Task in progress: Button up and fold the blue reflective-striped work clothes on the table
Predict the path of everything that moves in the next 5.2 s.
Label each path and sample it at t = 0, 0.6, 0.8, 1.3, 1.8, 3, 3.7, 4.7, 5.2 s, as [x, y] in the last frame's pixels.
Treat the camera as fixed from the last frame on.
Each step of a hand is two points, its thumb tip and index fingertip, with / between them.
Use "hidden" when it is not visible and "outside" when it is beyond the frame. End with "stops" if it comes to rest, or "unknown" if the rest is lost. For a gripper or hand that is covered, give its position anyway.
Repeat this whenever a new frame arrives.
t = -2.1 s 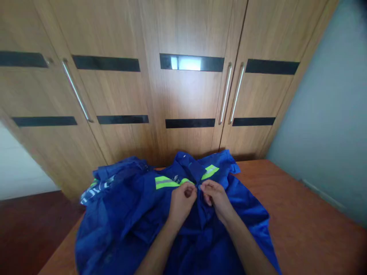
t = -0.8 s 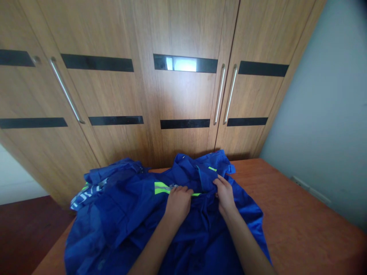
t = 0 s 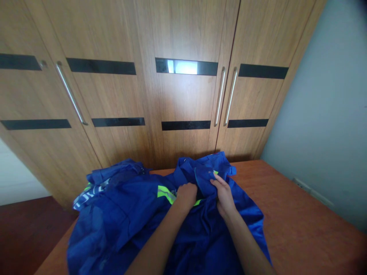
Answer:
left hand: [193, 192]/[195, 192] [197, 193]/[195, 192] [188, 175]/[186, 177] [193, 179]/[193, 179] [189, 182]/[191, 181] [190, 185]/[193, 183] [190, 185]/[192, 184] [193, 190]/[195, 192] [191, 190]/[195, 194]
right hand: [210, 180]/[209, 172] [212, 177]/[211, 170] [212, 178]/[211, 169] [200, 187]/[197, 178] [199, 191]/[195, 181] [196, 198]/[193, 181] [195, 192]/[191, 183] [200, 183]/[202, 194] [200, 184]/[200, 181]

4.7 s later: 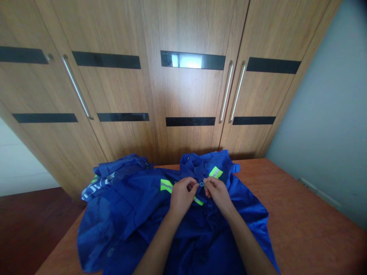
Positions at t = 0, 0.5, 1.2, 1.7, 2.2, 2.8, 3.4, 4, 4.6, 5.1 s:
blue work shirt with reflective chest stripe: [201, 218] [200, 218] [199, 215] [198, 216] [197, 215] [194, 205] [193, 214] [194, 216] [195, 212] [193, 213]
left hand: [197, 185]/[198, 187] [195, 185]/[198, 189] [194, 167]/[194, 170] [191, 162]/[191, 166] [187, 155]/[188, 156] [185, 141]/[185, 142] [164, 167]/[161, 164] [142, 174]/[144, 175] [145, 154]/[144, 152] [149, 181]/[145, 181]
right hand: [204, 179]/[206, 189] [203, 180]/[204, 177] [203, 181]/[200, 182] [197, 181]/[192, 166] [207, 194]/[204, 173] [202, 212]/[186, 198] [239, 192]/[235, 185] [244, 194]/[238, 189] [255, 195]/[247, 190] [239, 174]/[238, 178]

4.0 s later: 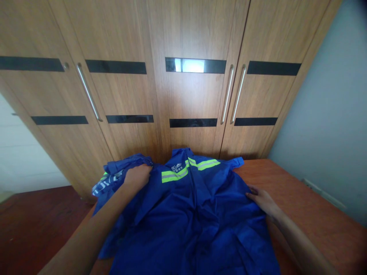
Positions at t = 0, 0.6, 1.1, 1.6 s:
left hand: [148, 172]/[150, 173] [151, 153]/[149, 151] [154, 178]/[151, 178] [142, 161]/[140, 158]
right hand: [245, 193]/[240, 188] [256, 194]/[248, 189] [240, 173]/[239, 177] [246, 165]/[242, 164]

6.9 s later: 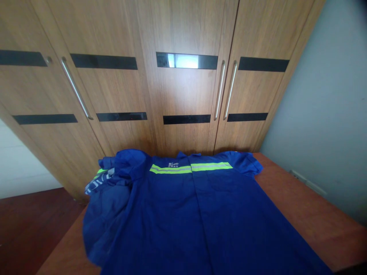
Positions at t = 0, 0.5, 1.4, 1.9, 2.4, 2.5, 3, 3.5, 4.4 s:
blue work shirt with reflective chest stripe: hidden [197, 203] [201, 201] [208, 203] [209, 203] [209, 203] [210, 202] [210, 204] hidden

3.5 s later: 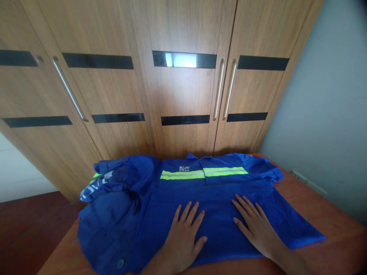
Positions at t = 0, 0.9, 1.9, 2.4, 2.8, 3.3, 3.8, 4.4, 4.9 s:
right hand: [236, 221]/[231, 202] [211, 188]/[207, 185] [214, 191]/[208, 189] stops

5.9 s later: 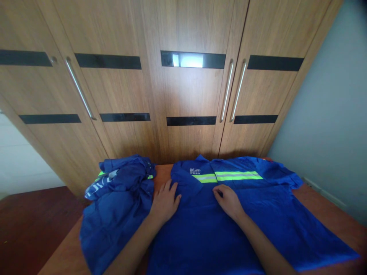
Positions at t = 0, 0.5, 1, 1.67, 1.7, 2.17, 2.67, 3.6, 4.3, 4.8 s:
blue work shirt with reflective chest stripe: [225, 214] [223, 210] [222, 208] [223, 209] [223, 209] [222, 209] [220, 211] [218, 209] stops
left hand: [179, 195]/[178, 184] [154, 212]/[170, 192] [156, 199]/[165, 192] [149, 206]/[154, 194] [148, 206]/[153, 196] [150, 209]/[155, 198] [150, 208]/[157, 196] unknown
right hand: [216, 191]/[211, 192] [171, 164]/[172, 162] unknown

